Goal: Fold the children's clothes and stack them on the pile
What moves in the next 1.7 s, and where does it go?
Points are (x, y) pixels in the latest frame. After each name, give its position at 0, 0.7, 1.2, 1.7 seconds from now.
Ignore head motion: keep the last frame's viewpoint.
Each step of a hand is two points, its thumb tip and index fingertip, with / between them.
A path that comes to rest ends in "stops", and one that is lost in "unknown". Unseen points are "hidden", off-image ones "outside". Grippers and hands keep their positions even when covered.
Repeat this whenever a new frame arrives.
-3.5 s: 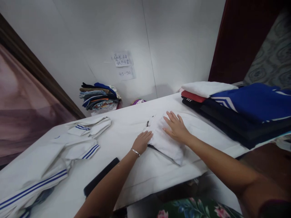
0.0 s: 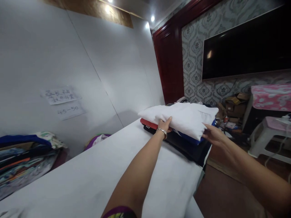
left hand: (172, 116)/(166, 119) (171, 162)/(171, 162) (142, 194)/(144, 191) outside

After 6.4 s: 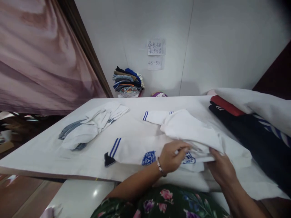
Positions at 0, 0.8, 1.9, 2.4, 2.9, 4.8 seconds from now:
white and denim jacket with blue stripes: (182, 140) (208, 155) (224, 130) (195, 126) (175, 124) (162, 135)
left hand: (187, 149)/(192, 148) (180, 126)/(177, 113) (166, 65)/(169, 65) unknown
right hand: (209, 148)/(206, 142) (269, 156)/(262, 148) outside unknown

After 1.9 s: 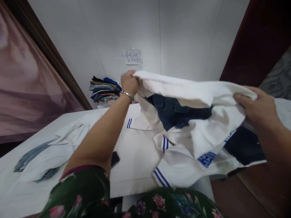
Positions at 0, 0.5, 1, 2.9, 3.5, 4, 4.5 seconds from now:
white and denim jacket with blue stripes: (191, 124) (171, 126) (155, 127) (148, 140) (147, 137) (146, 139) (148, 139)

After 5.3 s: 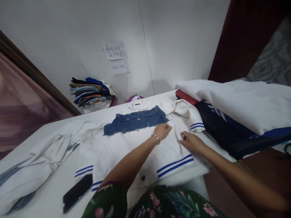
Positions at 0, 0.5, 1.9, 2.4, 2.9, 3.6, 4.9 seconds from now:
white and denim jacket with blue stripes: (139, 139) (140, 135) (147, 144) (147, 143) (148, 142) (144, 144) (145, 142)
right hand: (179, 140)/(181, 137) (186, 147)/(182, 145) (184, 155)/(178, 144) unknown

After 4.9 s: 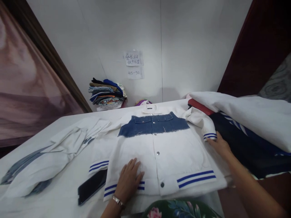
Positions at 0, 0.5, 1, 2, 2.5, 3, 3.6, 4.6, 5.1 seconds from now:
white and denim jacket with blue stripes: (156, 145) (156, 144) (154, 146) (159, 146) (160, 144) (150, 145) (149, 147) (147, 148) (149, 149)
left hand: (140, 173)/(141, 164) (158, 158)/(159, 150) (184, 132)/(185, 139) (172, 98)/(175, 98) (159, 70)/(163, 71) (130, 83)/(135, 82) (162, 138)/(166, 134) (162, 159)/(165, 151) (154, 151)/(152, 156)
right hand: (207, 138)/(216, 132) (209, 126)/(201, 126) (190, 150)/(184, 151) (202, 157)/(203, 146) (193, 157)/(189, 143) (163, 169)/(158, 158) (177, 131)/(174, 132) (164, 117)/(168, 115) (164, 115)/(167, 110)

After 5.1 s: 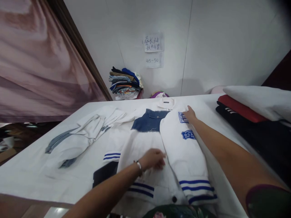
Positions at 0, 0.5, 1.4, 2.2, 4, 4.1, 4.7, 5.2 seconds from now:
white and denim jacket with blue stripes: (161, 147) (161, 148) (162, 145) (163, 149) hidden (160, 150) (161, 153) (162, 153)
left hand: (167, 155)/(165, 160) (163, 121)/(163, 122) (171, 127)/(167, 121) (171, 127)/(167, 121) unknown
right hand: (183, 112)/(187, 105) (176, 118)/(177, 112) (174, 115)/(175, 112) (182, 172)/(179, 156) (193, 195)/(185, 175) (192, 193)/(185, 172) (166, 158)/(164, 149) (146, 171)/(148, 145)

